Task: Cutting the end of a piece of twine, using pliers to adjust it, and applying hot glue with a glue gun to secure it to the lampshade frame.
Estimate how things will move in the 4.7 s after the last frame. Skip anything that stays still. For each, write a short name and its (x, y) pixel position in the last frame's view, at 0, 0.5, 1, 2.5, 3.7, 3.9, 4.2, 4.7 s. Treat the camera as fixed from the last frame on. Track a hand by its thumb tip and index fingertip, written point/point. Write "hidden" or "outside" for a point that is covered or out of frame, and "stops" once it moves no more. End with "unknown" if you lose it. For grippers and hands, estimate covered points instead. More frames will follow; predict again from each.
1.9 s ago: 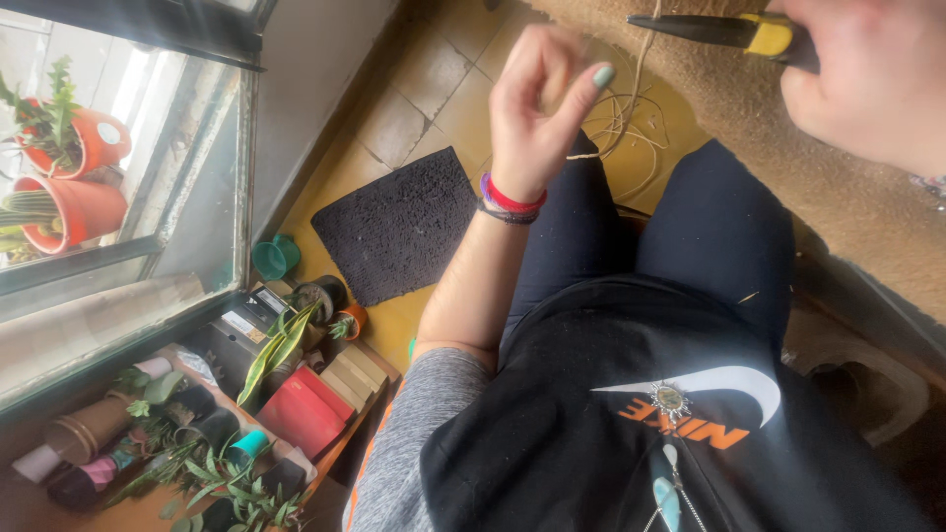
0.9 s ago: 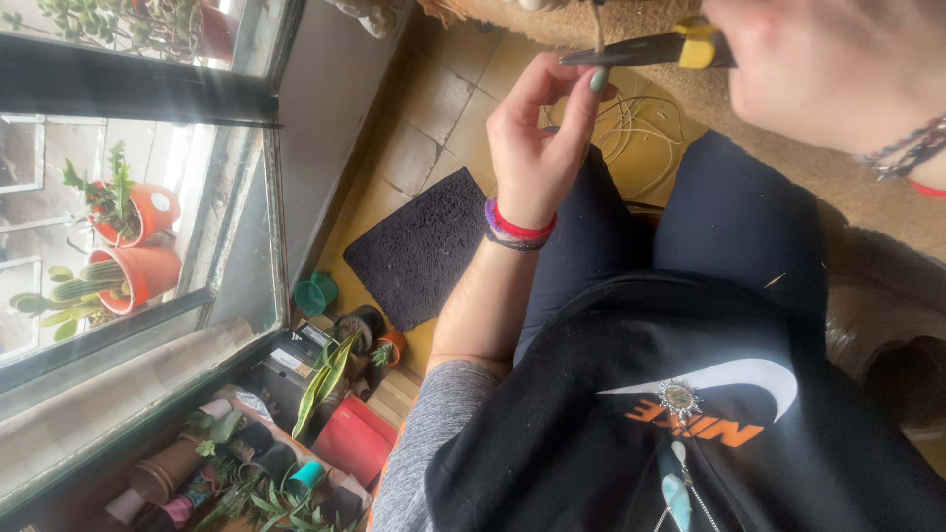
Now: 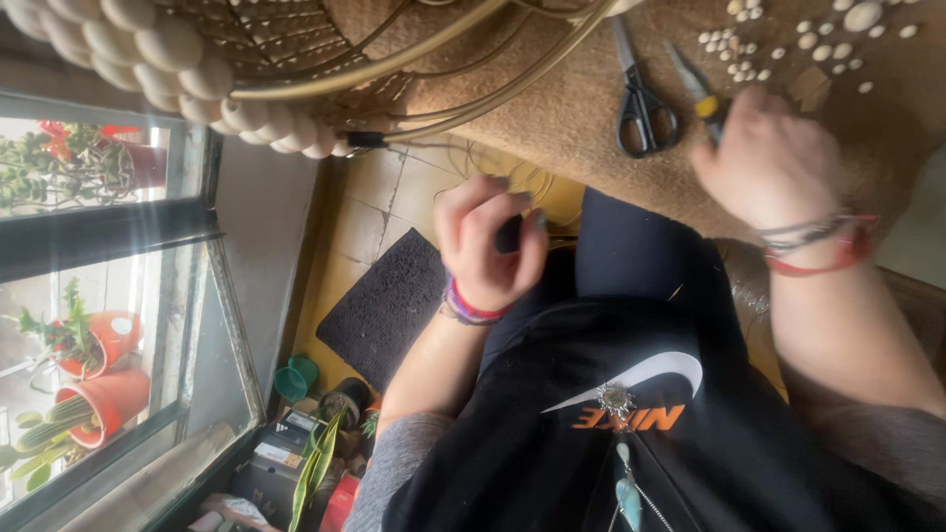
yellow and black pliers: (705, 103) (676, 111) stops
long tan twine: (495, 170) (497, 177) (449, 182) (352, 222) (416, 182) (432, 173) (441, 183) (450, 179)
gray metal stapler: hidden hidden hidden (553, 178) (743, 114) (731, 20) (713, 8) outside
left hand: (529, 219)/(525, 212) (572, 212)/(590, 209) (457, 208)/(461, 205) (355, 222)/(373, 223) (394, 197)/(408, 180) (402, 198)/(408, 175) (422, 202)/(422, 180) (431, 185)/(439, 166)
right hand: (707, 143)/(748, 146) outside outside (539, 206)/(529, 154) (722, 175)/(717, 125) (690, 46)/outside (636, 7)/(658, 10) (700, 166)/(735, 123)

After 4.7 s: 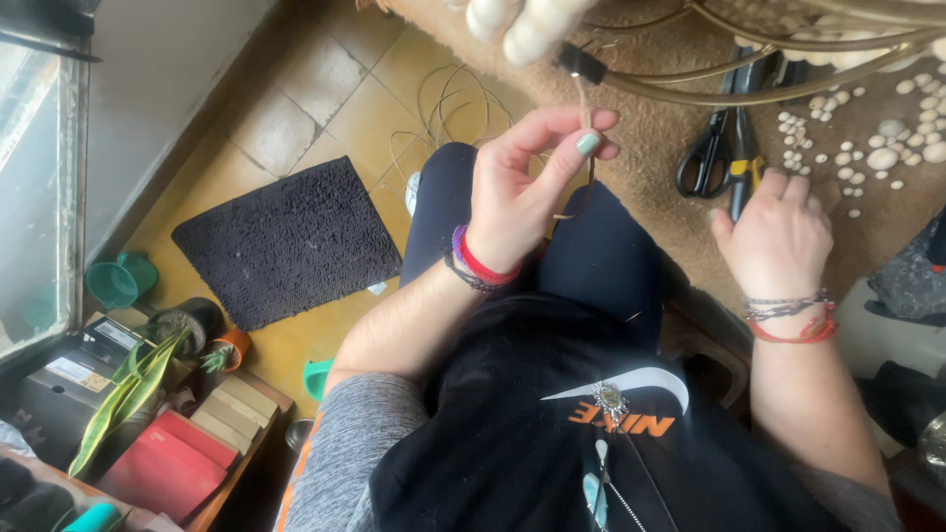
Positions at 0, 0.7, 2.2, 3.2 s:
yellow and black pliers: (743, 166) (655, 150) (720, 304) (905, 290)
long tan twine: (588, 148) (569, 131) (685, 285) (653, 149)
left hand: (591, 148)/(603, 129) (560, 156)/(563, 129) (716, 299)/(702, 283) (843, 203)/(848, 202)
right hand: (722, 223)/(772, 200) (696, 205)/(676, 128) (731, 335)/(702, 283) (871, 332)/(900, 300)

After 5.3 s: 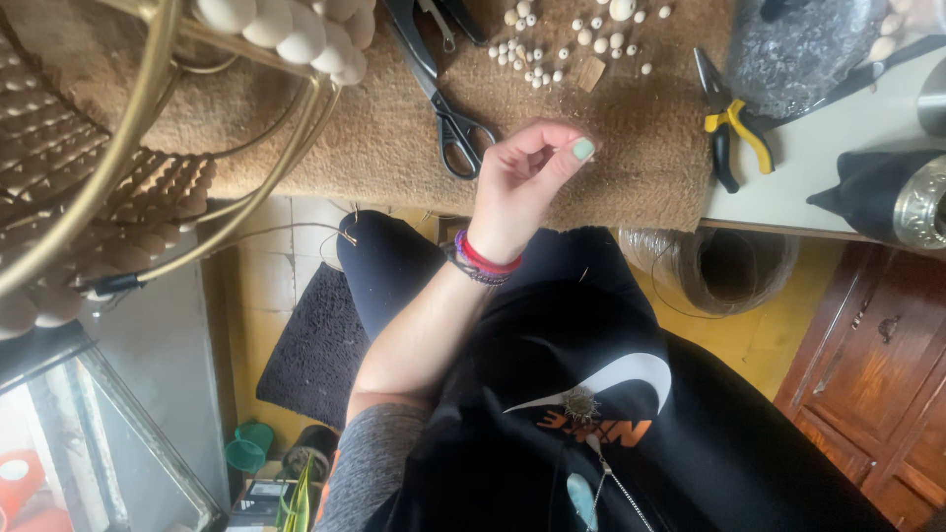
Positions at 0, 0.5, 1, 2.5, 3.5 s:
dark hot glue gun with orange tip: hidden hidden (838, 59) (828, 50) (826, 33)
small tan paper strip: (588, 148) (584, 166) (606, 197) (622, 204) (628, 208)
left hand: (591, 151)/(593, 147) (585, 178)/(572, 132) (603, 215)/(594, 196) (622, 212)/(605, 151) (625, 216)/(611, 152)

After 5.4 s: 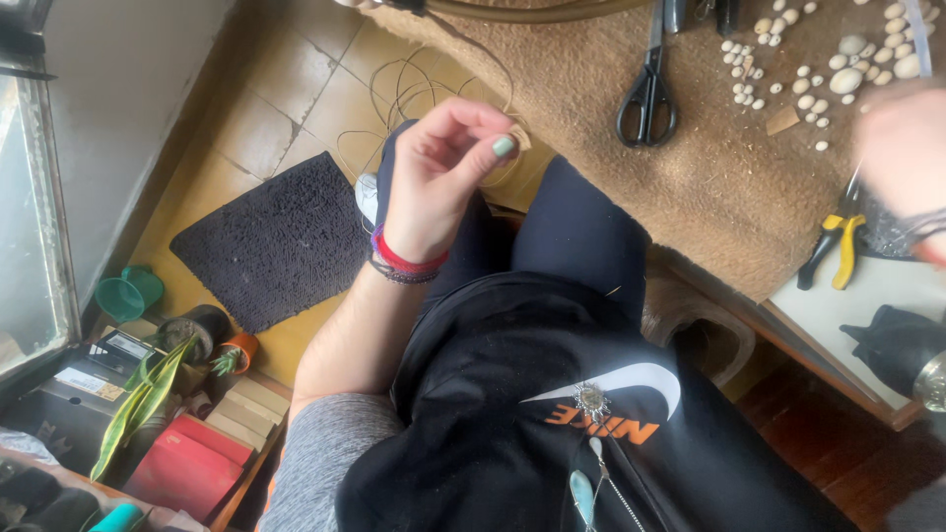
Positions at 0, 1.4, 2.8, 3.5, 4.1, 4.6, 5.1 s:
long tan twine: (443, 81) (537, 175) (541, 166) (542, 174) (548, 173) (538, 184) (538, 148)
small tan paper strip: (516, 140) hidden hidden hidden hidden hidden (454, 89)
left hand: (516, 148)/(510, 135) (408, 117)/(430, 91) (413, 120)/(441, 103) (429, 122)/(431, 97) (411, 96)/(437, 73) (442, 95)/(449, 91) (358, 86)/(390, 114)
right hand: (887, 140)/(891, 159) (470, 172)/(470, 205) (476, 174)/(478, 205) (477, 176)/(479, 207) (488, 182)/(488, 217) (481, 179)/(483, 213) (486, 168)/(488, 196)

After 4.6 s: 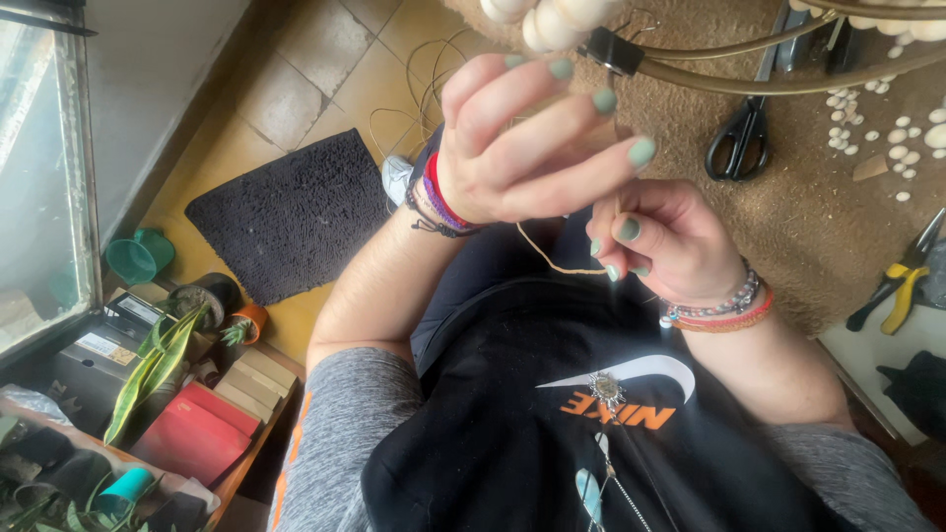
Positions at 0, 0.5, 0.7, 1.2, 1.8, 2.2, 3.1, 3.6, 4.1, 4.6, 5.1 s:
long tan twine: (615, 207) (612, 173) (611, 165) (603, 159) (610, 159) (616, 165) (609, 155) (600, 146) (604, 129) (608, 113) (603, 124)
small tan paper strip: hidden (586, 124) (592, 119) (594, 114) hidden hidden (592, 113) (624, 110) (627, 104) stops
left hand: (614, 151)/(635, 154) (485, 110)/(508, 139) (544, 114)/(587, 106) (598, 120)/(592, 127) (613, 120)/(596, 133) (610, 115)/(599, 130) (525, 171)/(544, 162) (607, 174)/(592, 116) (606, 159)/(593, 111) (596, 152)/(597, 117) (597, 156)/(596, 114)
right hand: (623, 231)/(605, 257) (614, 212)/(601, 234) (608, 206)/(597, 226) (608, 198)/(600, 220) (623, 166)/(608, 157) (614, 126)/(625, 145) (616, 154)/(608, 155) (603, 178)/(600, 174) (632, 159)/(647, 114) (591, 131)/(606, 113) (623, 116)/(639, 129)

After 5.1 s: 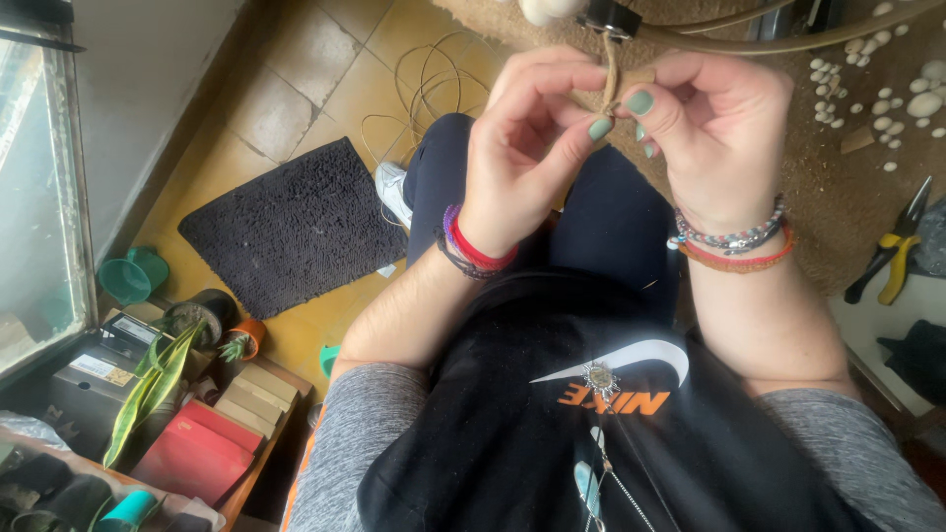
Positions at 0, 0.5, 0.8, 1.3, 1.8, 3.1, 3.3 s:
long tan twine: (608, 100) (609, 103) (615, 113) stops
black-handled scissors: (737, 95) (737, 95) (737, 95) (753, 186) (500, 292) (390, 245) (397, 245)
left hand: (605, 130)/(601, 88) (613, 134)/(604, 85) (622, 136)/(610, 94) (624, 142)/(614, 88) (616, 142)/(609, 91) stops
right hand: (626, 92)/(641, 105) (699, 132)/(690, 141) (763, 157)/(765, 142) (734, 185)/(758, 162) (610, 265)/(629, 207) (591, 229)/(620, 195) (590, 228)/(622, 193)

